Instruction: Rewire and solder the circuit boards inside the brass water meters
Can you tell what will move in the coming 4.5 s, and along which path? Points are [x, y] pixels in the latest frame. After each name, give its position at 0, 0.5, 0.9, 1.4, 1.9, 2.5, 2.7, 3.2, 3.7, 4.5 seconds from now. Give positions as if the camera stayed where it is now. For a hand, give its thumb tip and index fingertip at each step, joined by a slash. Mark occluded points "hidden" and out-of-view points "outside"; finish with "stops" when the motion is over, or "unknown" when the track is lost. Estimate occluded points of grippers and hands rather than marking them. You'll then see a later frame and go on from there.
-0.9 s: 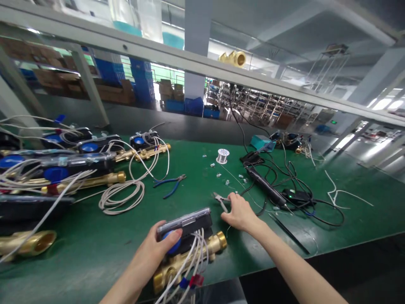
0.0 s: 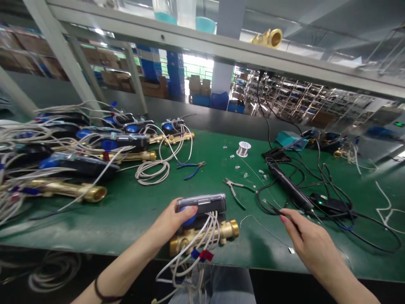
black tweezers: [286, 217] [236, 201] [234, 199] [228, 210] [241, 205] [232, 200] [231, 203] [227, 210] [224, 204] [216, 203]
right hand: [284, 221]/[280, 215] [236, 204]/[233, 197] [236, 200]/[235, 199] [235, 216]/[231, 207] [246, 208]/[241, 203] [234, 198]/[237, 205] [233, 203]/[234, 206] [231, 212]/[224, 212] [228, 207]/[220, 207] [218, 204]/[218, 214]

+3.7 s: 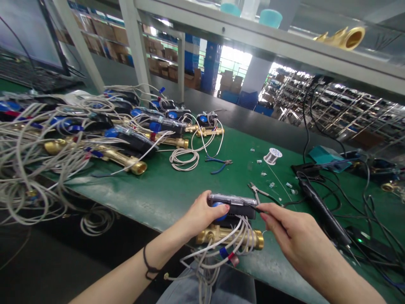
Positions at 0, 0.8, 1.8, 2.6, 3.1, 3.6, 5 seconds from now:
black tweezers: [261, 210] [245, 206] [239, 215] [276, 217] [271, 212] [266, 215] [246, 211]
right hand: [266, 215]/[255, 212] [254, 209]/[249, 218] [248, 222]/[240, 215] [283, 224]/[271, 221] [272, 217]/[262, 220] [264, 223]/[253, 222] [249, 210]/[243, 210]

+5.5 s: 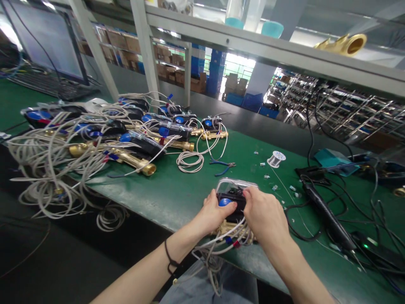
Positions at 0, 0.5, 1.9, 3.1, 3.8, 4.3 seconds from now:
brass water meter with black housing: hidden [239, 214] [239, 219] [218, 206] [215, 204] [214, 208]
clear meter lid with circuit board: [237, 187] [235, 182] [243, 187] [247, 212] [244, 232] [250, 237]
right hand: [249, 193]/[246, 198] [243, 173]/[244, 175] [299, 215]/[296, 201] [245, 223]/[234, 196] [261, 226]/[261, 220] [260, 238]/[262, 238]

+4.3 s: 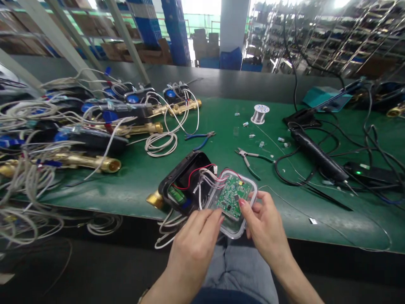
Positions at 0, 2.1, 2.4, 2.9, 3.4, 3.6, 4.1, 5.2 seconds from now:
clear meter lid with circuit board: [232, 202] [230, 209] [229, 209] [224, 210] [215, 208] [213, 207] [216, 209] [223, 205]
green-handled cutting pliers: [251, 160] hidden [236, 200] [220, 205] [206, 211] hidden hidden [266, 236]
left hand: [220, 223]/[224, 212] [211, 231]/[215, 222] [212, 231]/[216, 222] [210, 231]/[215, 222] [205, 231]/[214, 221] [204, 228]/[214, 218] [207, 232]/[215, 224] [201, 236]/[208, 233]

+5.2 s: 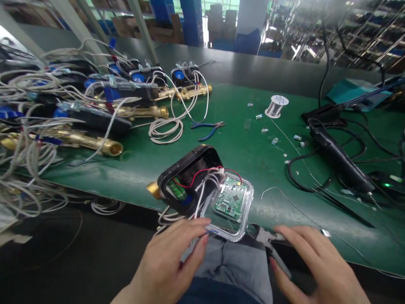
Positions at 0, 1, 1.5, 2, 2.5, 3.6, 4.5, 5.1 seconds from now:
green-handled cutting pliers: [272, 245] [261, 168] [260, 173] stops
black tweezers: [345, 207] [345, 207] [335, 198] [346, 216] [267, 222] [261, 227] [256, 223] [261, 223]
right hand: [278, 257]/[275, 228] [262, 174]/[266, 163] [336, 198]/[338, 198] [348, 212]/[341, 195] [258, 222]/[244, 211] [242, 225]/[232, 216] [238, 224]/[229, 215] [242, 224]/[233, 216]

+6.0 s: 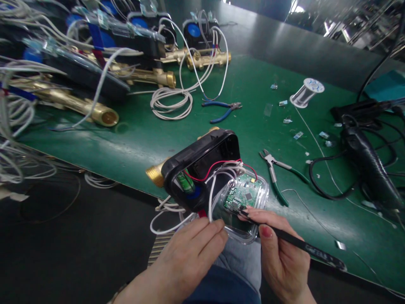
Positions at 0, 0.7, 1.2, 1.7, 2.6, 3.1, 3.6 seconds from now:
clear meter lid with circuit board: [242, 204] [242, 204] [242, 204] [242, 204] [243, 203] [239, 200] [236, 197]
black tweezers: [295, 241] [285, 258] [299, 250] [292, 246] [292, 231] [362, 210] outside
right hand: [262, 231]/[251, 222] [251, 234]/[241, 223] [260, 237]/[252, 226] [256, 234]/[247, 224] [268, 226]/[255, 218] [351, 214]/[360, 221] [282, 174]/[293, 169]

